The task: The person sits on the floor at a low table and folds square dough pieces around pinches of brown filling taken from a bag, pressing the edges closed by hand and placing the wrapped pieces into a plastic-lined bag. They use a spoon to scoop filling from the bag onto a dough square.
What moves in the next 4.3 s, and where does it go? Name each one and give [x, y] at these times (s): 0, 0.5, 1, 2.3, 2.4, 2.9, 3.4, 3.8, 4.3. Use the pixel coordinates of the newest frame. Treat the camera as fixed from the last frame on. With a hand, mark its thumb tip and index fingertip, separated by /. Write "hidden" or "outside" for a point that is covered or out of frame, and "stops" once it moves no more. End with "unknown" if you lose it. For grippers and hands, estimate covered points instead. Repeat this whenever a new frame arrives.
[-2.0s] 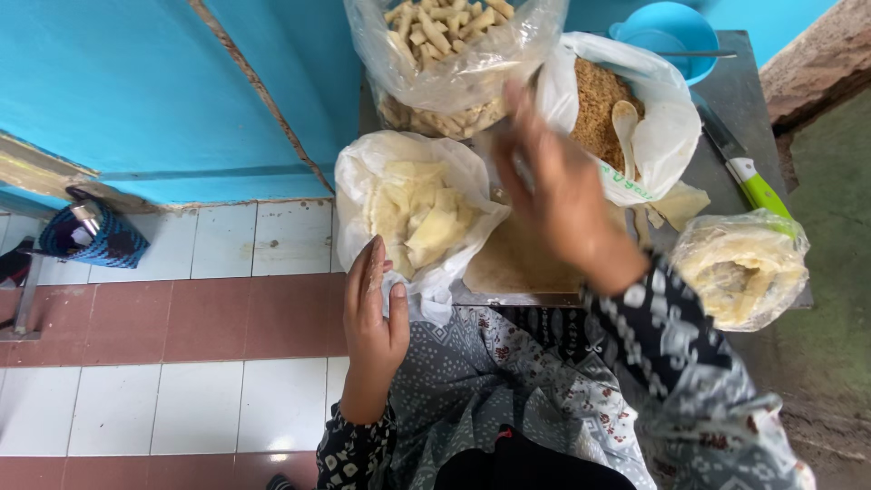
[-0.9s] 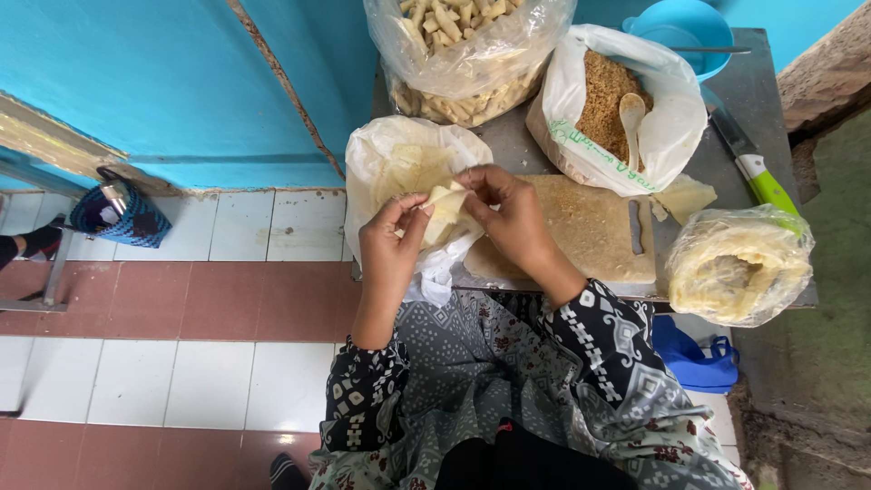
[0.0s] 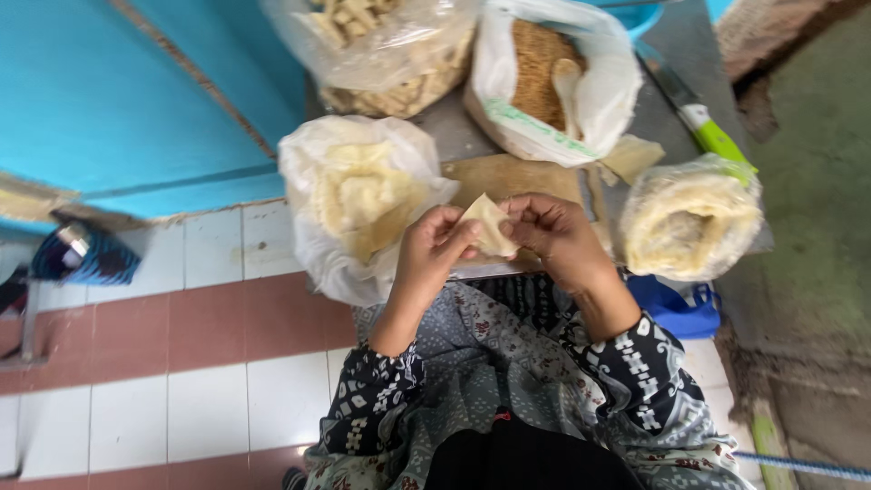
thin pale dough wrapper: [487, 226] [534, 225] [517, 235] [496, 240] [497, 239] [509, 234] stops
left hand: [475, 222]/[476, 219] [515, 228]/[517, 217] [491, 231]/[490, 223] [483, 238]/[472, 233] stops
right hand: [508, 224]/[499, 209] [678, 251]/[666, 227] [682, 258]/[656, 245] [532, 247]/[496, 208] [536, 242]/[497, 206] [581, 122]/[608, 83] [569, 135]/[591, 85] [575, 125]/[600, 74] [612, 103]/[604, 87]

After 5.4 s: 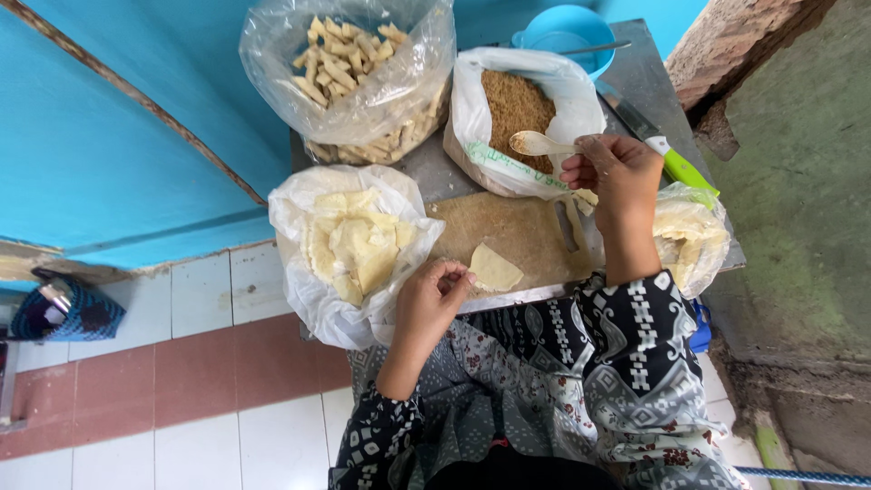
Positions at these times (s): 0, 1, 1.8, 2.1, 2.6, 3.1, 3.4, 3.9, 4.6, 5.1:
small cream plastic spoon: [547, 146] [505, 277] [532, 127] [526, 141] [527, 151] stops
left hand: [471, 277]/[464, 274] [469, 281]/[464, 275] [476, 281]/[478, 273] [478, 284]/[479, 275] [478, 281]/[476, 275] [479, 283]/[475, 274] [479, 282]/[471, 273] [481, 286]/[484, 274] [488, 299]/[483, 278] [488, 273]/[481, 270]
right hand: [586, 140]/[580, 146] [540, 296]/[542, 286] [571, 170]/[546, 138] [562, 170]/[546, 153] [525, 279]/[525, 249] [527, 280]/[526, 238] [518, 271]/[522, 228] [506, 278]/[509, 244] [509, 281]/[529, 255] [503, 277]/[522, 245]

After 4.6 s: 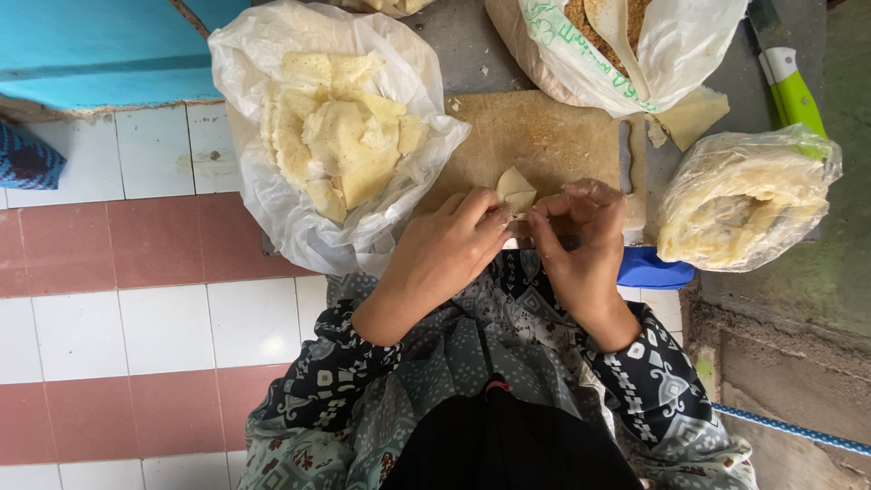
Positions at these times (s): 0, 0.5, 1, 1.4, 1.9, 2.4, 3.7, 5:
thin pale dough wrapper: [516, 193] [519, 189] [509, 192] [509, 189] [512, 192] [512, 187] [518, 167] hidden
left hand: [505, 237]/[504, 212] [510, 205]/[502, 198] [498, 218]/[493, 199] [500, 201]/[490, 197] [495, 206]/[488, 190] [486, 214]/[491, 185] [505, 181]/[500, 116] [297, 222]/[256, 189]
right hand: [532, 216]/[567, 190] [525, 210]/[560, 175] [523, 210]/[544, 181] [519, 205]/[543, 164] [514, 213]/[531, 176] [514, 210]/[533, 160] [523, 190]/[545, 123] outside

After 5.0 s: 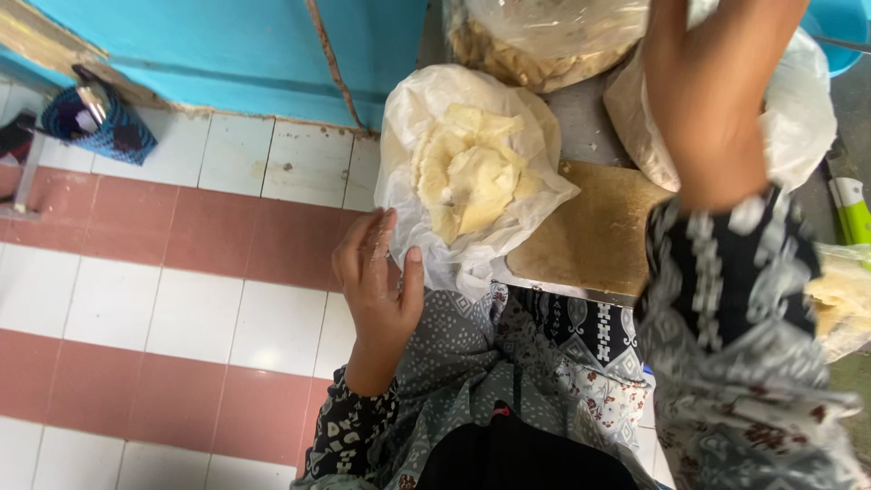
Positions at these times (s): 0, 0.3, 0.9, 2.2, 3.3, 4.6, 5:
thin pale dough wrapper: hidden [468, 169] [512, 183] [543, 321] [589, 235] [607, 258] [607, 258]
left hand: [415, 249]/[393, 215] [428, 228]/[421, 214] [495, 164]/[493, 154] [538, 324]/[558, 308] [583, 239]/[579, 214] [430, 244]/[419, 244] [538, 262]/[534, 238]
right hand: [636, 30]/[645, 9] [489, 185]/[486, 114] [524, 171]/[538, 99] [605, 373]/[644, 338] [624, 255]/[655, 211] [447, 228]/[448, 217] [547, 262]/[569, 214]

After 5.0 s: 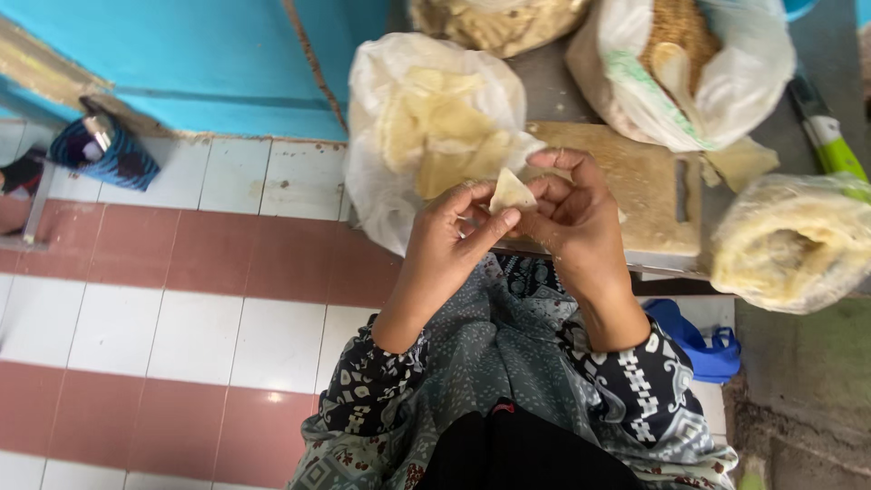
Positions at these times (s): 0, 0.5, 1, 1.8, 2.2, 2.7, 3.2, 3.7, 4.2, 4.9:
small pale dough scrap: [510, 192] [585, 280] [590, 229] [580, 234] [580, 234] [586, 229] stops
left hand: [507, 213]/[502, 192] [581, 296]/[582, 281] [572, 222]/[550, 231] [543, 219]/[550, 205] [531, 216]/[532, 203] [554, 229]/[565, 217] [549, 238]/[567, 225] [546, 234]/[566, 224] [552, 212]/[534, 197] [557, 217]/[549, 211]
right hand: [518, 214]/[535, 163] [594, 278]/[595, 272] [607, 230]/[618, 233] [793, 308]/[783, 270] [779, 282]/[762, 257] [618, 250]/[608, 210] [623, 239]/[596, 183] [690, 182]/[689, 139] [698, 113]/[754, 64] [730, 89]/[777, 21]

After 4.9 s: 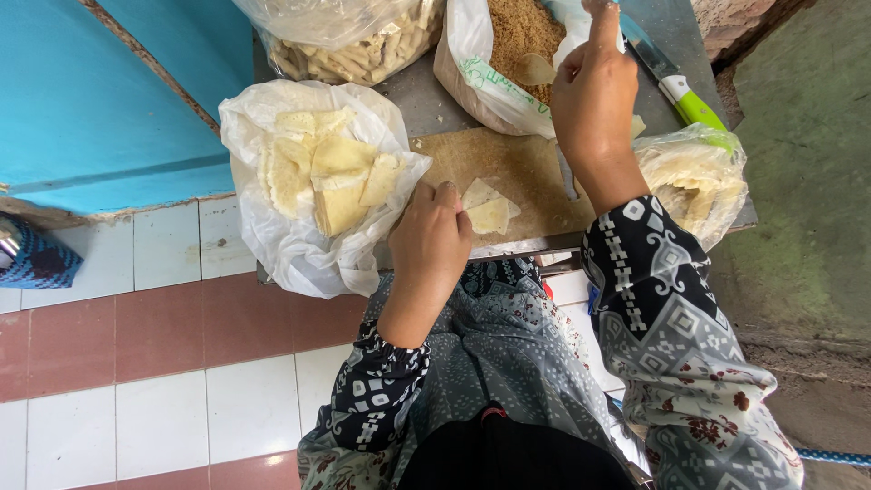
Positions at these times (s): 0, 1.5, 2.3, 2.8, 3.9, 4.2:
small cream plastic spoon: [544, 72] [516, 207] [527, 173] hidden hidden hidden
left hand: [462, 213]/[453, 210] [460, 211]/[452, 187] [469, 206]/[459, 180] [474, 217]/[470, 202] [473, 217]/[470, 212] [474, 219]/[471, 213]
right hand: [578, 65]/[592, 1] [544, 214]/[564, 179] [555, 201]/[553, 195] [517, 188]/[530, 129] [495, 208]/[499, 149] [499, 213]/[503, 151]

